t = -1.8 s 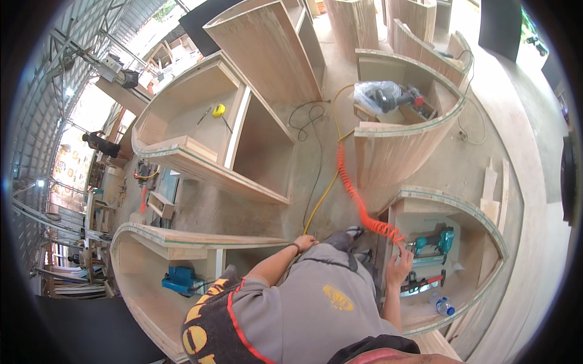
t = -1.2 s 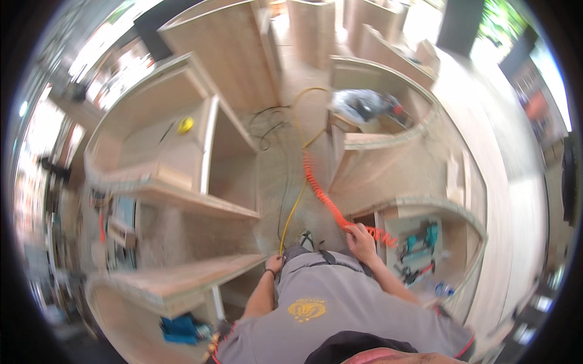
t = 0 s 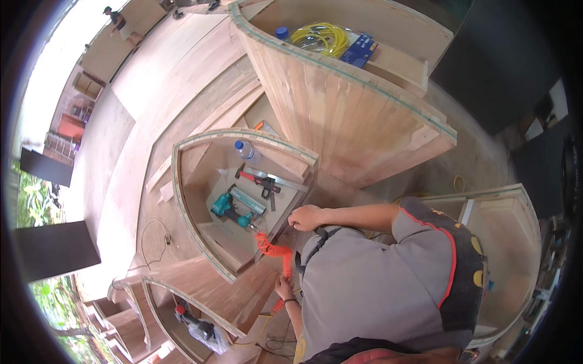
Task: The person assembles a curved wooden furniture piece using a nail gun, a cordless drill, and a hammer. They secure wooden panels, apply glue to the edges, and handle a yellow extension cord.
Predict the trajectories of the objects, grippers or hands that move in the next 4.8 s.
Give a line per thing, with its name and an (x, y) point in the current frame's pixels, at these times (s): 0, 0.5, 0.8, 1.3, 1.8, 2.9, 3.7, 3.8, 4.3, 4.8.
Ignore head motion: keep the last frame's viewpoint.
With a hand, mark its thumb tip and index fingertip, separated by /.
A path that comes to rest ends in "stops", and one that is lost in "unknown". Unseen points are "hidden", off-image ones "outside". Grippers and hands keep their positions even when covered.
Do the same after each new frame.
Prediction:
packaged yellow cable coil with blue label: (332, 44) (332, 44) (332, 44) (332, 44) (332, 44) (332, 44) (329, 42) (321, 44) (308, 42) (313, 12)
left hand: (283, 276)/(285, 275) (278, 257)/(277, 257) (274, 255)/(272, 255) (293, 260)/(291, 258) (349, 223)/(349, 217) (422, 120)/(411, 117) (413, 124)/(393, 118) (403, 152)/(386, 151) (406, 186)/(399, 191) (408, 179)/(405, 181)
right hand: (297, 227)/(294, 225) (324, 208)/(321, 206) (329, 216)/(328, 213) (345, 256)/(345, 253) (370, 252)/(370, 252) (445, 119)/(445, 125) (348, 40)/(348, 47) (340, 34)/(339, 44) (324, 19)/(314, 25) outside

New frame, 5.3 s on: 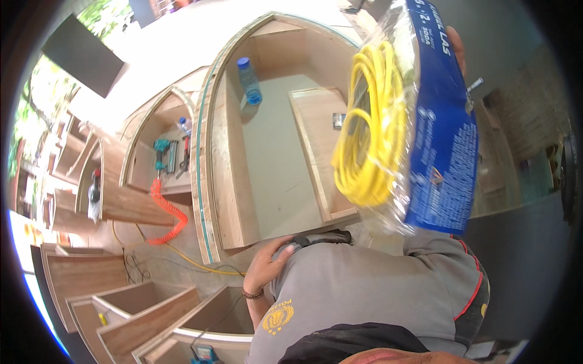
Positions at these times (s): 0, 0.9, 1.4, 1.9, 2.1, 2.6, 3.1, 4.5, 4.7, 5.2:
packaged yellow cable coil with blue label: (405, 127) (348, 269) (398, 290) (450, 289) (443, 289) (458, 278) (450, 280) (458, 264) (484, 233) (487, 201)
left hand: (293, 248)/(290, 239) (319, 226)/(334, 237) (380, 239)/(386, 252) (437, 254)/(436, 259) (432, 253)/(434, 254) (454, 237)/(453, 240) (443, 240)/(446, 242) (434, 214)/(424, 214) (451, 223)/(440, 223) (453, 243)/(442, 246)
right hand: (463, 56)/(443, 34) (457, 310)/(439, 272) (472, 334)/(468, 301) (497, 315)/(490, 297) (479, 312)/(474, 306) (498, 303)/(495, 299) (485, 318)/(488, 310) (485, 258)/(485, 263) (505, 229)/(503, 232) (476, 203)/(474, 205)

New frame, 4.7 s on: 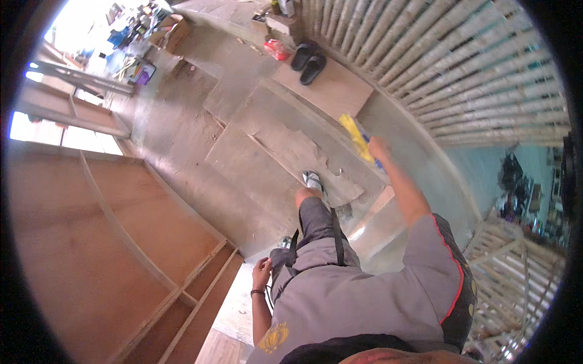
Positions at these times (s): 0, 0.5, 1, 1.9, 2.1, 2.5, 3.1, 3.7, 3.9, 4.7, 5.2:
packaged yellow cable coil with blue label: (361, 141) (337, 102) (337, 102) hidden hidden hidden hidden hidden hidden hidden hidden
left hand: (268, 259)/(266, 258) (281, 275)/(280, 274) (278, 302)/(278, 299) (291, 325)/(296, 320) (287, 346)/(289, 341) (284, 344)/(287, 341) outside outside outside outside outside
right hand: (368, 145)/(372, 145) (303, 165)/(306, 164) (278, 244)/(278, 238) (238, 306)/(238, 300) (225, 310)/(226, 306) (224, 345)/(225, 341) outside outside outside outside outside

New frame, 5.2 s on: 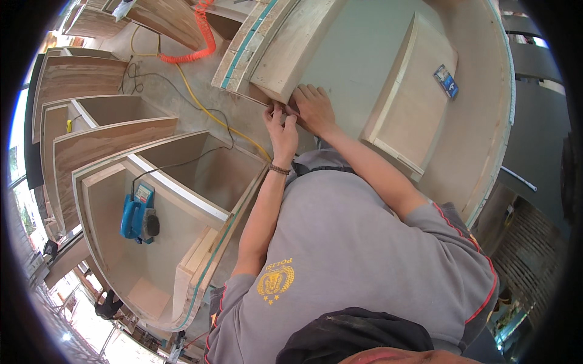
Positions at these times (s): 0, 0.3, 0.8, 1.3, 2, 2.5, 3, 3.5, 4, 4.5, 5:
left hand: (292, 117)/(281, 101) (291, 118)/(280, 103) (291, 115)/(272, 104) (291, 110)/(276, 102) (291, 112)/(281, 105) (292, 111)/(284, 104) (292, 110)/(282, 103) (294, 113)/(279, 103) (295, 113)/(280, 104) (290, 114)/(276, 105) (256, 117)/(230, 105)

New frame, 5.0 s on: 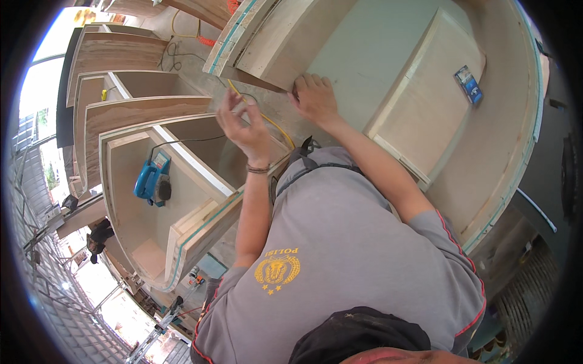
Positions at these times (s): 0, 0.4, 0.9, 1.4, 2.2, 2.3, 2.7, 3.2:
left hand: (253, 101)/(230, 89) (267, 90)/(233, 59) (275, 87)/(246, 53) (272, 86)/(246, 54) (273, 83)/(249, 53) (275, 82)/(250, 53) (278, 93)/(245, 79) (291, 83)/(276, 82)
right hand: (291, 95)/(299, 87) (293, 95)/(299, 87) (299, 98)/(302, 87) (299, 99)/(303, 88) outside (327, 2)/outside (325, 7)/outside (316, 16)/outside

